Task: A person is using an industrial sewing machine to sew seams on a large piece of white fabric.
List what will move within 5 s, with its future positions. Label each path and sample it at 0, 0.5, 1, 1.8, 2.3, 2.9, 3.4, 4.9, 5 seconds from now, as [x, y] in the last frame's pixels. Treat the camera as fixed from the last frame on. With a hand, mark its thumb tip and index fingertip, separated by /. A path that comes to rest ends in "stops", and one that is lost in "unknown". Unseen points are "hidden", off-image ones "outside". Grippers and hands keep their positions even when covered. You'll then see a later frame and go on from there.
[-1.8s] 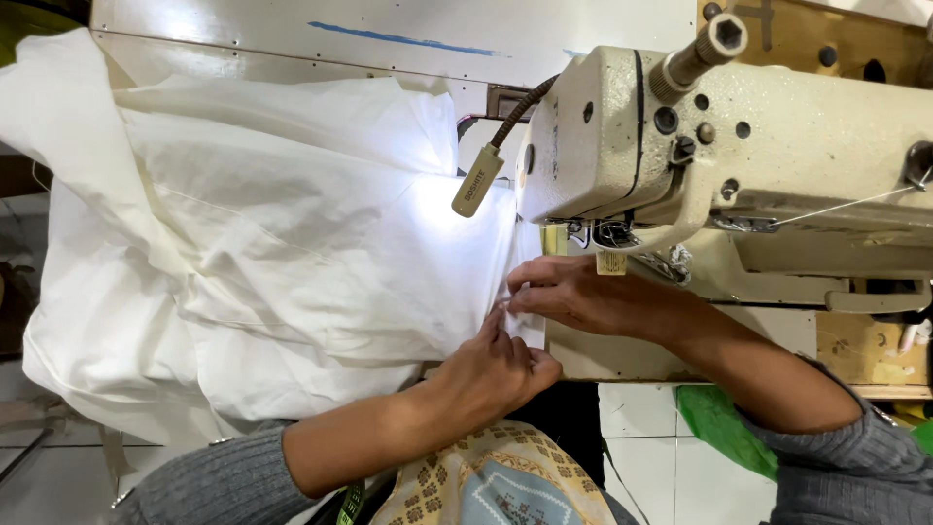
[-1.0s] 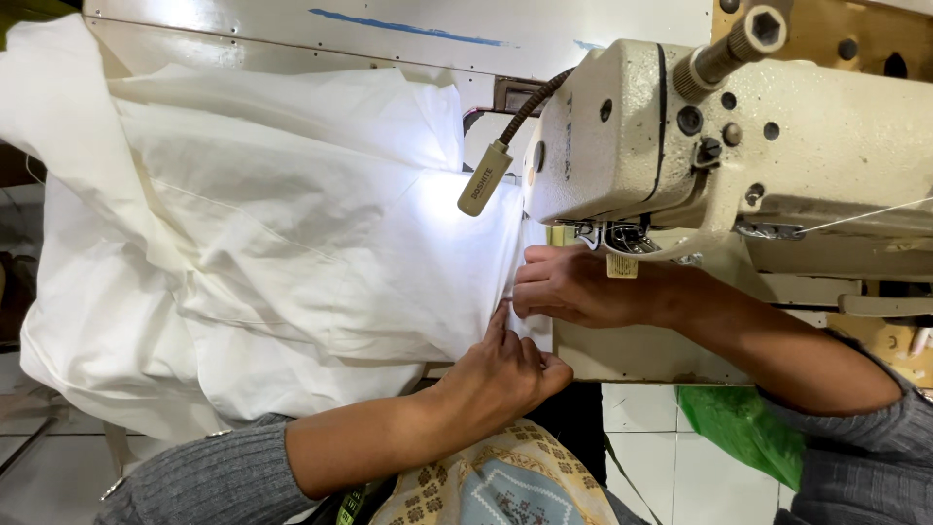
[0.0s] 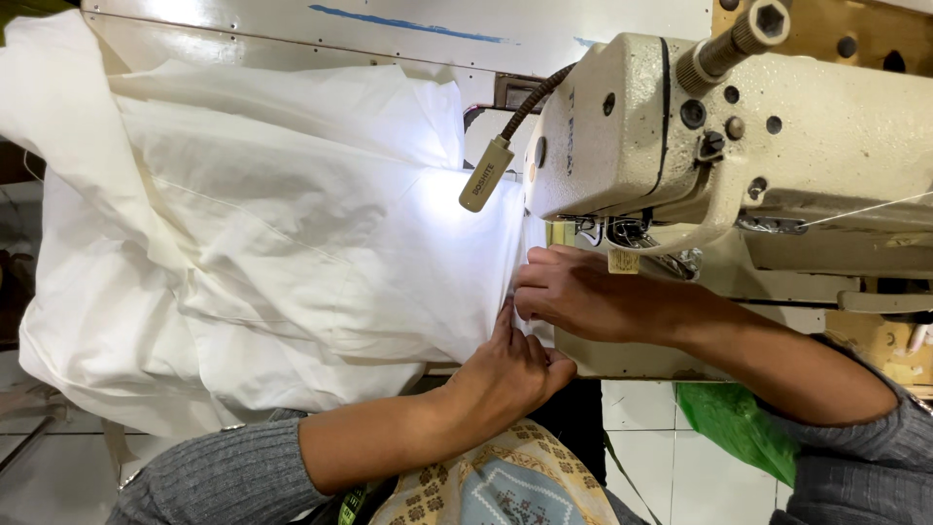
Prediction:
left hand: [528, 356]/[538, 360] [527, 358]/[538, 361] [528, 357]/[540, 369] [506, 322]/[525, 315] [499, 309]/[527, 304] [517, 352]/[523, 363] [537, 341]/[541, 341] [565, 365]/[533, 314] [552, 361]/[530, 293]
right hand: [530, 310]/[532, 319] [534, 307]/[542, 317] [542, 357]/[525, 323] [551, 343]/[534, 329] [552, 343]/[536, 332] [564, 335]/[544, 329] [542, 309]/[523, 305] [557, 355]/[539, 339] [555, 351]/[537, 339]

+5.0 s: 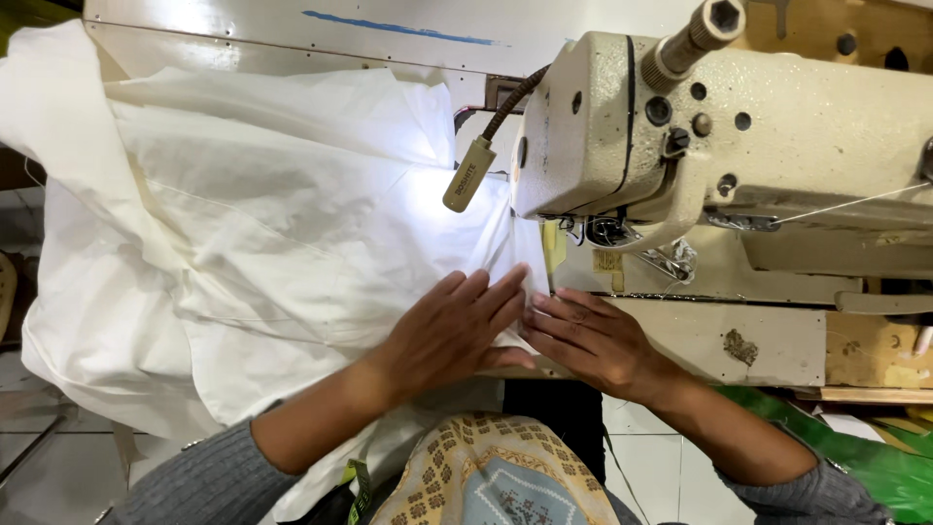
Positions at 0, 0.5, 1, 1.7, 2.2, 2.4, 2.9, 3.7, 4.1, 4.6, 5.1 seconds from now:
large white fabric garment: [264, 238] [266, 225] [262, 234] [261, 226] [257, 222] [256, 215] [254, 210] [252, 202] [246, 189] [329, 178] [295, 201]
left hand: [538, 362]/[517, 294] [500, 284]/[532, 248] [499, 309]/[531, 283] [508, 326]/[521, 277] [507, 312]/[522, 267] [507, 300]/[521, 254] [498, 290]/[514, 279] [502, 315]/[516, 276] [504, 288]/[515, 246] [501, 277]/[523, 240] [427, 166]/[429, 204]
right hand: [541, 352]/[523, 340] [530, 350]/[508, 339] [534, 349]/[515, 337] [532, 348]/[510, 335] [529, 337]/[509, 322] [531, 330]/[511, 313] [536, 317]/[523, 294] [533, 310]/[523, 283] [534, 282]/[524, 256] [538, 267]/[521, 251] [515, 288]/[519, 261]

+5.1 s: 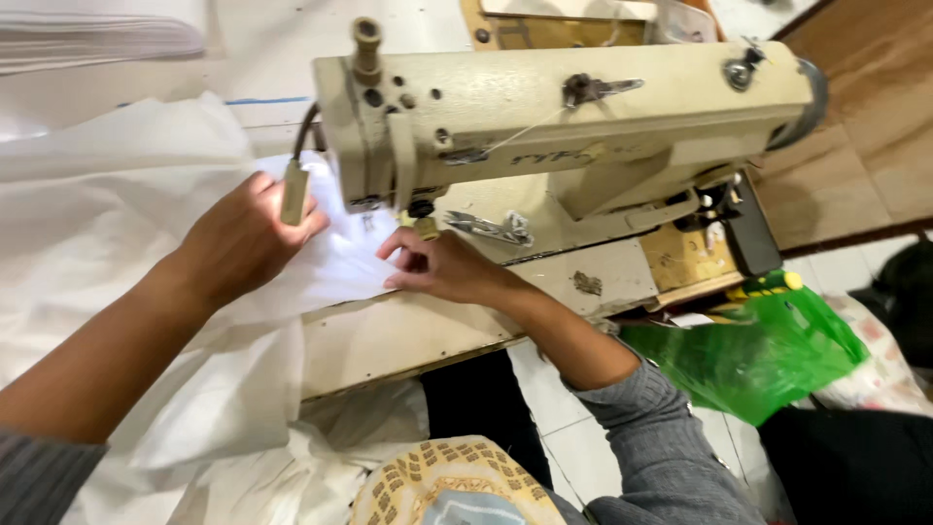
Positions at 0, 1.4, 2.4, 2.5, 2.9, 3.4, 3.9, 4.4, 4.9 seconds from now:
large white fabric garment: [146, 262] [110, 311] [110, 313] [112, 312] [114, 316] [111, 314] [108, 305] [102, 295] [96, 283]
left hand: [275, 205]/[287, 237] [384, 347]/[389, 331] [384, 352]/[398, 341] [384, 352]/[398, 339] [382, 350]/[395, 339] [401, 321]/[380, 293] [389, 293]/[386, 272] [389, 339]/[392, 294] [358, 300]/[373, 266]
right hand: [389, 289]/[387, 267] [409, 320]/[397, 320] [381, 293]/[383, 302] [381, 292]/[386, 298] [376, 308]/[391, 306] [417, 337]/[396, 318] [407, 324]/[382, 312] [407, 328]/[379, 310] [410, 321]/[377, 301]

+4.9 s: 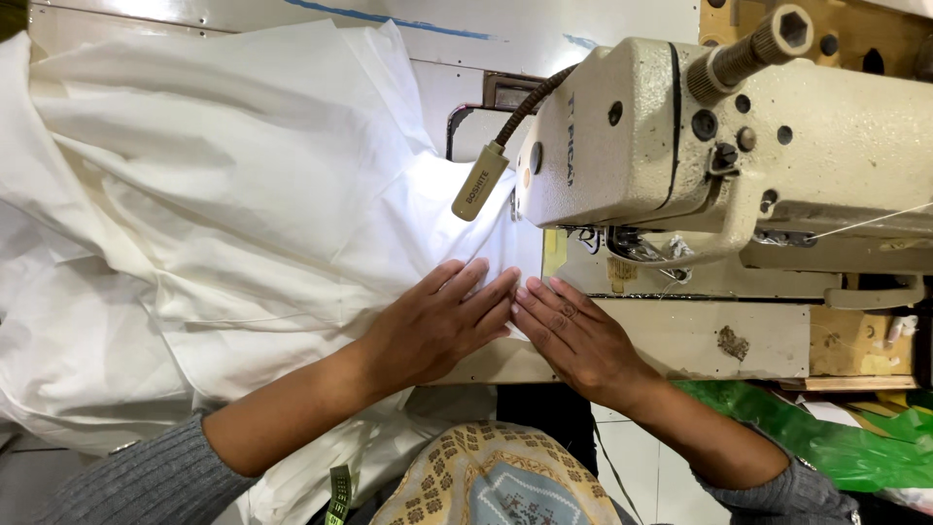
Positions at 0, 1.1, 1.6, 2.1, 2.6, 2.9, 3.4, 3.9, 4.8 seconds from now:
large white fabric garment: [233, 222] [231, 202] [230, 249] [211, 224] [212, 196] [235, 256] stops
left hand: [492, 310]/[519, 276] [470, 204]/[464, 210] [403, 225]/[404, 202] [393, 210]/[402, 195] [437, 294]/[443, 267] [471, 366]/[470, 364] [489, 352]/[501, 340] [470, 362]/[489, 356] [470, 362]/[492, 356]
right hand: [535, 342]/[507, 310] [526, 267]/[506, 252] [520, 268]/[524, 247] [519, 310]/[518, 306] [525, 311]/[523, 312] [527, 324]/[507, 317] [528, 326]/[506, 317] [523, 296]/[497, 299] [494, 314]/[508, 312]

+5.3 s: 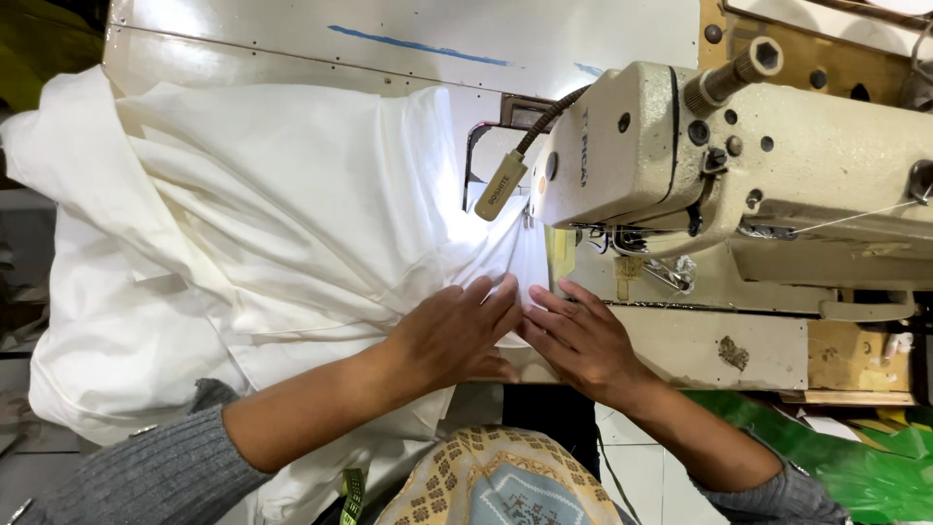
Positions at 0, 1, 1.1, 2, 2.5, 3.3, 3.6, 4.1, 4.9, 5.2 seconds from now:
large white fabric garment: [271, 252] [279, 238] [278, 235] [272, 213] [273, 218] [262, 264] [265, 278] [266, 270] stops
left hand: [520, 372]/[526, 297] [526, 361]/[534, 295] [524, 354]/[532, 294] [522, 287]/[518, 245] [472, 222]/[463, 222] [451, 341]/[465, 338] [479, 359]/[480, 361] [476, 335]/[465, 335] [493, 373]/[499, 367] [490, 372]/[498, 371]
right hand: [531, 349]/[515, 326] [540, 343]/[521, 322] [541, 341]/[520, 319] [541, 286]/[526, 268] [538, 271]/[522, 258] [512, 316]/[508, 308] [525, 336]/[515, 324] [527, 320]/[514, 312] [514, 284]/[508, 286] [507, 283]/[510, 282]

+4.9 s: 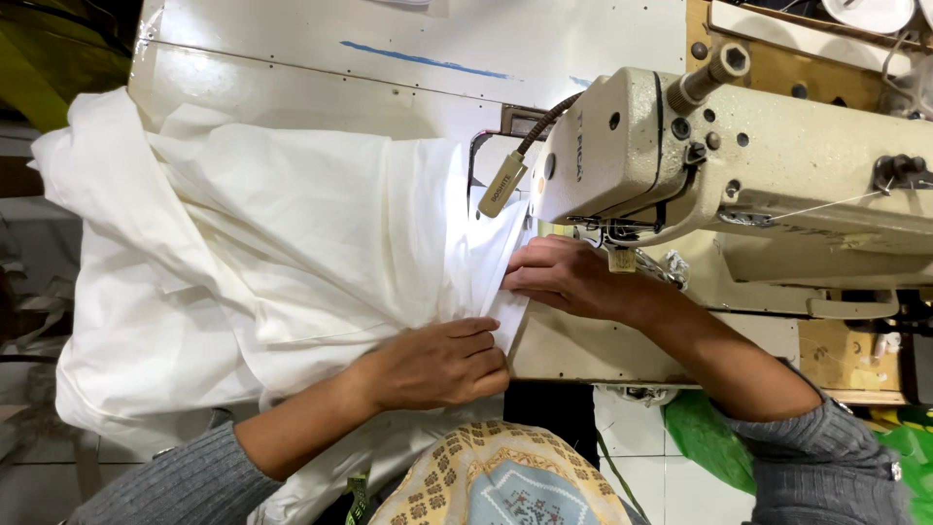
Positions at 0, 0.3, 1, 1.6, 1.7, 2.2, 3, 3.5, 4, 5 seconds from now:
large white fabric garment: [280, 267] [280, 265] [278, 268] [281, 264] [280, 261] [285, 262] [287, 265] [286, 254] [288, 240] [290, 233]
left hand: [495, 368]/[501, 363] [493, 367]/[500, 367] [493, 358]/[496, 372] [508, 351]/[519, 361] [521, 353]/[536, 332] [522, 371]/[525, 308] [526, 364]/[531, 308] [528, 356]/[521, 305] [529, 323]/[539, 271] [519, 260]/[499, 243]
right hand: [514, 285]/[508, 287] [508, 284]/[511, 283] [509, 288]/[519, 290] [526, 342]/[504, 317] [528, 340]/[519, 324] [541, 342]/[523, 319] [541, 342]/[526, 324] [553, 342]/[532, 315] [546, 314]/[527, 290] [544, 273]/[526, 259]

